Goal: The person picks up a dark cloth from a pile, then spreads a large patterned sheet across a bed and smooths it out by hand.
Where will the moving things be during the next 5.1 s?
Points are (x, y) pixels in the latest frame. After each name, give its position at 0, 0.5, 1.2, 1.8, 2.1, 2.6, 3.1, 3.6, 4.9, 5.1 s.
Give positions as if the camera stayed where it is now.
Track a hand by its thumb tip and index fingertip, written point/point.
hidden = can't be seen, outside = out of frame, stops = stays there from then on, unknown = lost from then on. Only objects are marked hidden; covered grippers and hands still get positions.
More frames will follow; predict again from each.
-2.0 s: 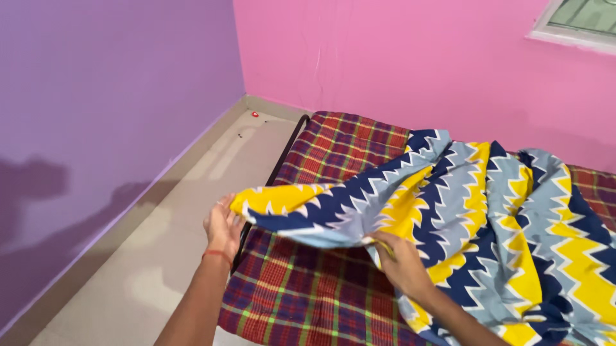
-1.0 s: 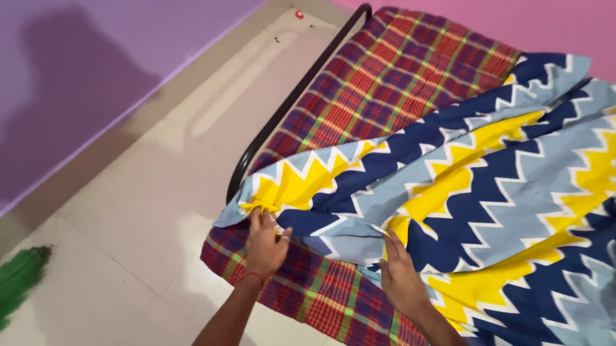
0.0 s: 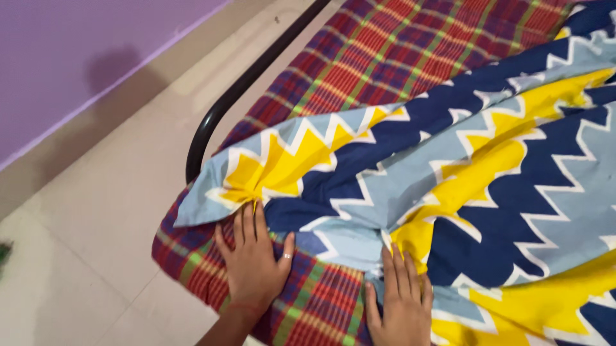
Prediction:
yellow, navy and grey zigzag bedsheet: (501, 192) (501, 192) (501, 192) (501, 192) (574, 201) (544, 180) (524, 208) (501, 191) (499, 130) (492, 128)
left hand: (290, 236)/(255, 205) (289, 207)/(253, 173) (297, 206)/(258, 174) (292, 195)/(248, 170) (214, 137)/(170, 153) (181, 159)/(154, 155) outside/(0, 144) (28, 145)/(25, 144) (264, 164)/(260, 161) (270, 173)/(257, 168)
right hand: (370, 284)/(390, 251) (370, 248)/(391, 219) (384, 246)/(403, 216) (385, 247)/(407, 218) (387, 244)/(406, 232) (392, 226)/(385, 221) unknown

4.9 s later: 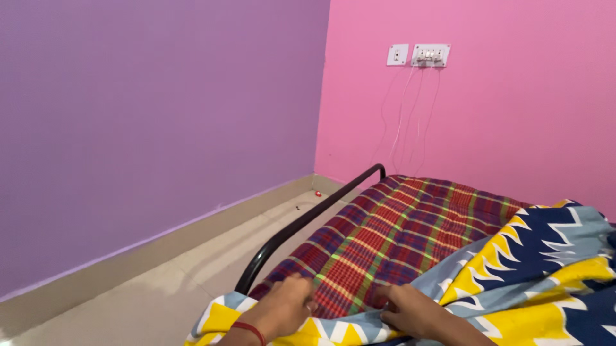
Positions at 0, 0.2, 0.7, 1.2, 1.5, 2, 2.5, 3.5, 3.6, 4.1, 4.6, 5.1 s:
yellow, navy and grey zigzag bedsheet: (539, 288) (532, 286) (512, 282) (454, 273) (457, 267) (449, 276) (447, 276) (545, 321) (550, 326) (541, 320) (518, 318) (510, 305)
left hand: (320, 311)/(314, 310) (326, 322)/(310, 319) (313, 283)/(305, 272) (312, 293)/(303, 247) (323, 302)/(307, 266) (322, 284)/(307, 255) (313, 279)/(306, 257) (324, 337)/(301, 302) (322, 344)/(300, 307) outside/(304, 322) outside/(318, 342) outside/(314, 328)
right hand: (384, 317)/(376, 301) (383, 317)/(371, 303) (382, 251)/(382, 247) (332, 257)/(332, 213) (317, 269)/(322, 244) (337, 258)/(341, 249) (336, 269)/(341, 251) outside/(389, 337) outside/(388, 342) outside outside outside/(370, 342)

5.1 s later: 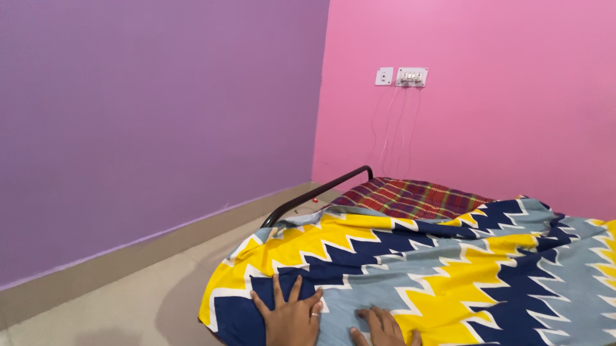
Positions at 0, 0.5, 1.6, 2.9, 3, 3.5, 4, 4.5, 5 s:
yellow, navy and grey zigzag bedsheet: (476, 277) (487, 287) (507, 290) (502, 293) (501, 289) (487, 280) (479, 278) (471, 275) (476, 276)
left hand: (321, 309)/(319, 292) (316, 312)/(318, 303) (294, 303)/(286, 297) (273, 303)/(274, 274) (254, 302)/(265, 275) (218, 300)/(216, 300) (209, 276)/(221, 289) (177, 277)/(178, 280) (203, 302)/(186, 296)
right hand: (354, 335)/(365, 314) (372, 328)/(373, 321) (381, 330)/(375, 312) outside/(334, 312) outside/(328, 326) (363, 345)/(367, 344) outside/(346, 342) (306, 342)/(310, 309) outside/(312, 313)

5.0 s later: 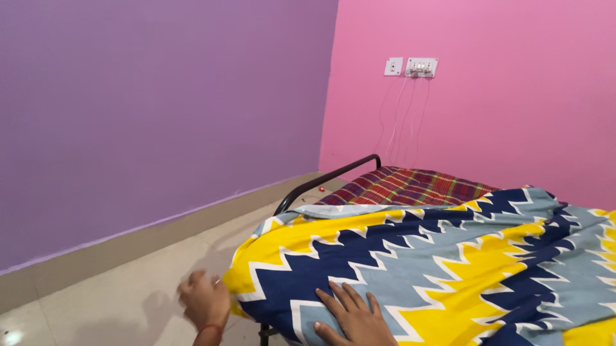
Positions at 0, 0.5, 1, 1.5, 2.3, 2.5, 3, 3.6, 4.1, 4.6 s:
yellow, navy and grey zigzag bedsheet: (481, 261) (482, 257) (467, 258) (433, 240) (406, 242) (405, 241) (411, 244) (432, 247) (450, 255) (466, 257)
left hand: (218, 279)/(202, 274) (323, 254)/(308, 233) (307, 246)/(300, 234) (306, 244)/(303, 229) (308, 228)/(303, 209) (310, 228)/(295, 208) (314, 227)/(299, 205) (314, 233)/(302, 223) (314, 233)/(301, 221) (321, 248)/(304, 227)
right hand: (317, 325)/(322, 292) (323, 324)/(327, 291) (336, 267)/(333, 263) (323, 242)/(326, 237) (323, 234)/(328, 231) (323, 227)/(328, 218) (324, 227)/(323, 212) (326, 239)/(329, 224) (338, 266)/(338, 249) (352, 288)/(353, 267)

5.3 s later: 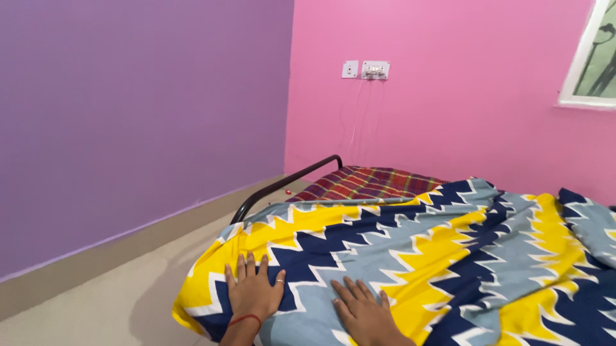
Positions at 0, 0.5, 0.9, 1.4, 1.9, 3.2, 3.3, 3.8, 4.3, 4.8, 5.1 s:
yellow, navy and grey zigzag bedsheet: (448, 258) (460, 273) (462, 276) (473, 285) (480, 297) (495, 300) (496, 300) (484, 292) (480, 290) (467, 279) (463, 276)
left hand: (282, 272)/(263, 255) (361, 305)/(334, 283) (475, 345)/(444, 315) (452, 312)/(451, 317) outside outside outside (447, 326)/(442, 317) (406, 328)/(381, 296) (404, 324)/(382, 291) (403, 323)/(381, 291)
right hand: (338, 300)/(337, 279) (440, 328)/(435, 304) outside/(498, 323) outside/(530, 339) outside outside outside outside (427, 338)/(433, 314) (420, 311)/(427, 298) (417, 310)/(422, 293)

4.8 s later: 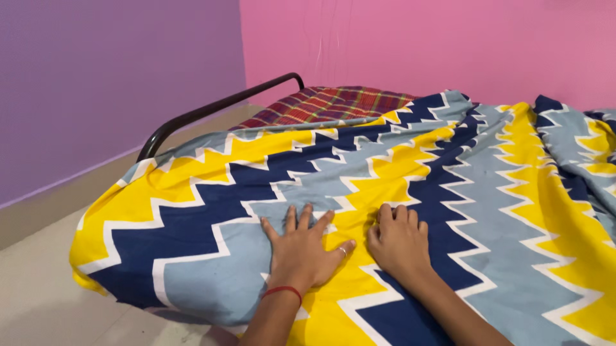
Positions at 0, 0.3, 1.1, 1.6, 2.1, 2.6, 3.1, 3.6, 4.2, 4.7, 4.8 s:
yellow, navy and grey zigzag bedsheet: (424, 192) (420, 190) (428, 188) (428, 188) (422, 189) (417, 181) stops
left hand: (351, 245)/(330, 214) (350, 244)/(329, 213) (337, 233)/(332, 211) (333, 224)/(314, 199) (323, 227)/(312, 203) (319, 208)/(313, 188) (316, 214)/(307, 191) (318, 219)/(309, 193) (317, 215)/(307, 192) (311, 219)/(303, 196) (310, 221)/(303, 199)
right hand: (373, 230)/(382, 217) (370, 230)/(376, 213) (375, 227)/(367, 210) (377, 230)/(367, 211) (367, 224)/(371, 204) (361, 241)/(371, 220) (355, 241)/(365, 219) (355, 245)/(373, 219) (357, 239)/(374, 217) (351, 244)/(369, 222) (350, 243)/(368, 221)

